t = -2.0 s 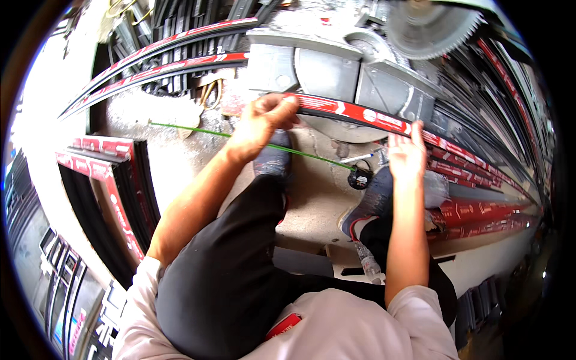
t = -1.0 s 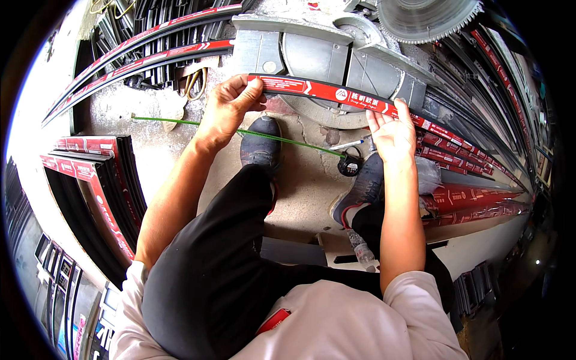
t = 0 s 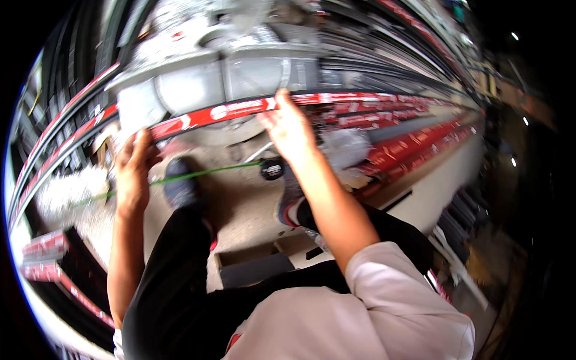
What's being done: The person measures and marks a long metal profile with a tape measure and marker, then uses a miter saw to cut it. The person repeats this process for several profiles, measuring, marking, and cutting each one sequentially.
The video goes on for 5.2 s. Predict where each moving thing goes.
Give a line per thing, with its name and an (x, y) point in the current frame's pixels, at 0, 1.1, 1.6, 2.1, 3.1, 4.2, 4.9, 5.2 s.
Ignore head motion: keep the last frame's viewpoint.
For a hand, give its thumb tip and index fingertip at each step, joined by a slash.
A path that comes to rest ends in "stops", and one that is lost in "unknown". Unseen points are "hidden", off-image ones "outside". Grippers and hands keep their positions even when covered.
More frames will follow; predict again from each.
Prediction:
long black metal profile with red film: (292, 100) (249, 87) (212, 94) (224, 97) (217, 95) (190, 97) (185, 97) (192, 97)
black tape measure with green tape: (271, 168) (271, 168) (271, 168) (271, 168) (273, 173) (283, 86) (270, 84) (267, 84)
left hand: (143, 131)/(152, 138) (90, 135)/(96, 141) (107, 128)/(114, 136) (97, 142)/(102, 141) (82, 147)/(88, 149) (151, 131)/(131, 104) (131, 133)/(123, 116) (124, 136)/(121, 117)
right hand: (288, 92)/(280, 94) (308, 73)/(298, 73) (266, 72)/(257, 76) (246, 128)/(247, 131) (272, 181)/(263, 163) (276, 87)/(276, 84) (264, 88)/(267, 87) (262, 89)/(264, 88)

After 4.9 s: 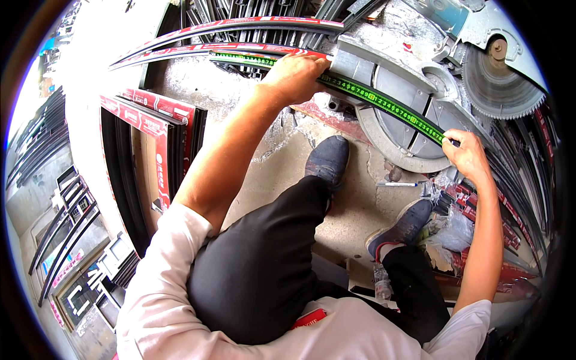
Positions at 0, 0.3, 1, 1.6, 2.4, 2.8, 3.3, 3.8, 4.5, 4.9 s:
long black metal profile with red film: (383, 96) (398, 103) (434, 125) (437, 127) (441, 130) (444, 132) (444, 132) (461, 151) stops
left hand: (323, 86)/(324, 67) (314, 83)/(321, 66) (311, 82)/(320, 64) (309, 81)/(317, 63) (308, 81)/(316, 63) (306, 80)/(320, 59) (308, 78)/(323, 58) (311, 85)/(327, 56) (404, 153)/(416, 116) (407, 153)/(416, 117)

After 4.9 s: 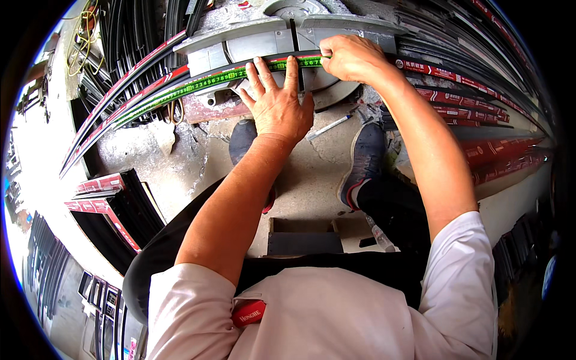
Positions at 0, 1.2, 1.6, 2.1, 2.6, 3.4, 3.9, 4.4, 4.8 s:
black tape measure with green tape: (328, 58) (304, 66) stops
white marker with blue end: (329, 127) (328, 127) (332, 128) (339, 94) (326, 91) (305, 37) stops
right hand: (331, 61)/(331, 59) (332, 121)/(338, 131) (335, 121)/(338, 129) (339, 92)/(345, 90) (320, 90)/(323, 88) (295, 47)/(297, 45) stops

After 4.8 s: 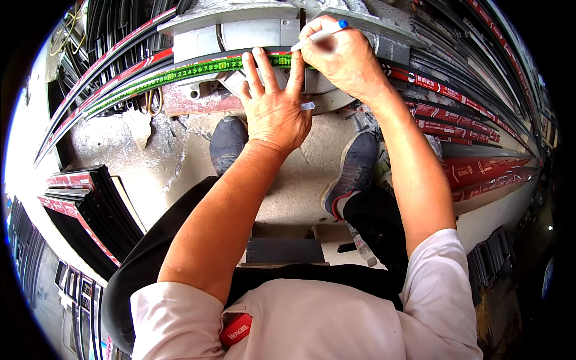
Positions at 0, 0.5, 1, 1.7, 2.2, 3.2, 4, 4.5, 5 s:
long black metal profile with red film: (284, 51) (284, 51) (284, 51) (284, 51) (284, 51) (284, 51) (284, 51) (284, 51) (303, 54)
black tape measure with green tape: (309, 65) (309, 65) (309, 65) (309, 65) (309, 65) (309, 65) (309, 65) (352, 74) (343, 79)
white marker with blue end: (320, 35) (320, 35) (321, 34) (320, 34) (365, 66) (329, 92) (334, 127) stops
right hand: (301, 44)/(303, 43) (301, 44)/(303, 43) (302, 44)/(304, 43) (302, 42)/(304, 41) (343, 66)/(345, 66) (309, 93)/(313, 100) (352, 116)/(351, 126) (337, 73)/(350, 58) (333, 81)/(339, 66)

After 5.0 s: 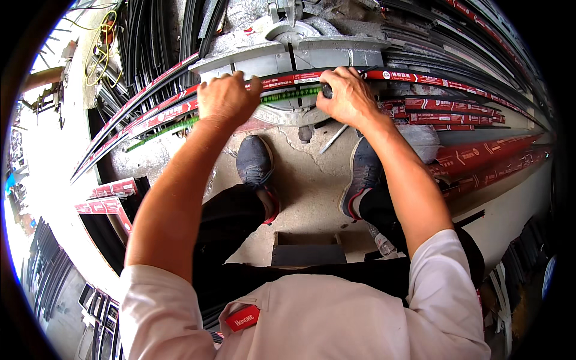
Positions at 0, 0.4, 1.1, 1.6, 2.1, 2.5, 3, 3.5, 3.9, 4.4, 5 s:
long black metal profile with red film: (297, 77) (309, 77) (308, 83) (306, 79) (304, 71) (304, 66) stops
black tape measure with green tape: (328, 90) (323, 151) (318, 159) (320, 165) stops
left hand: (257, 81)/(240, 82) (197, 112)/(187, 90) (193, 110)/(189, 107) (193, 106)/(186, 101) (195, 96)/(189, 93) (200, 93)/(195, 88) (207, 91)/(195, 84) (212, 81)/(197, 86) stops
right hand: (324, 94)/(327, 82) (318, 154)/(322, 146) (316, 158)/(320, 147) (405, 80)/(403, 91) (410, 65)/(408, 68) (413, 61)/(411, 63) (413, 60)/(411, 62) (415, 61)/(412, 62) (414, 61)/(410, 62) (410, 61)/(425, 62) (375, 63)/(386, 41)

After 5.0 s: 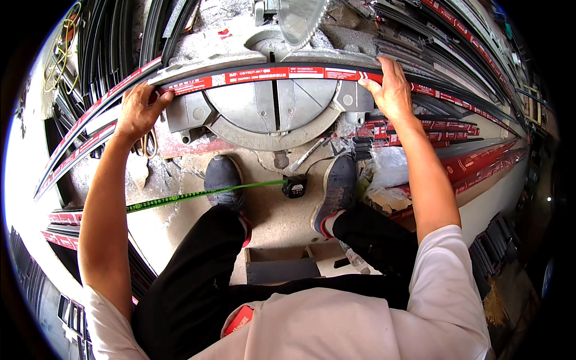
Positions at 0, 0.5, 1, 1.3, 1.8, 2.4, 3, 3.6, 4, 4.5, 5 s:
miter saw with teal handle: (279, 50) (279, 50) (279, 50) (279, 50) (298, 48) (342, 48) (326, 88) stops
right hand: (361, 79)/(379, 56) (363, 79)/(380, 55) (388, 42)/(398, 28) outside unknown

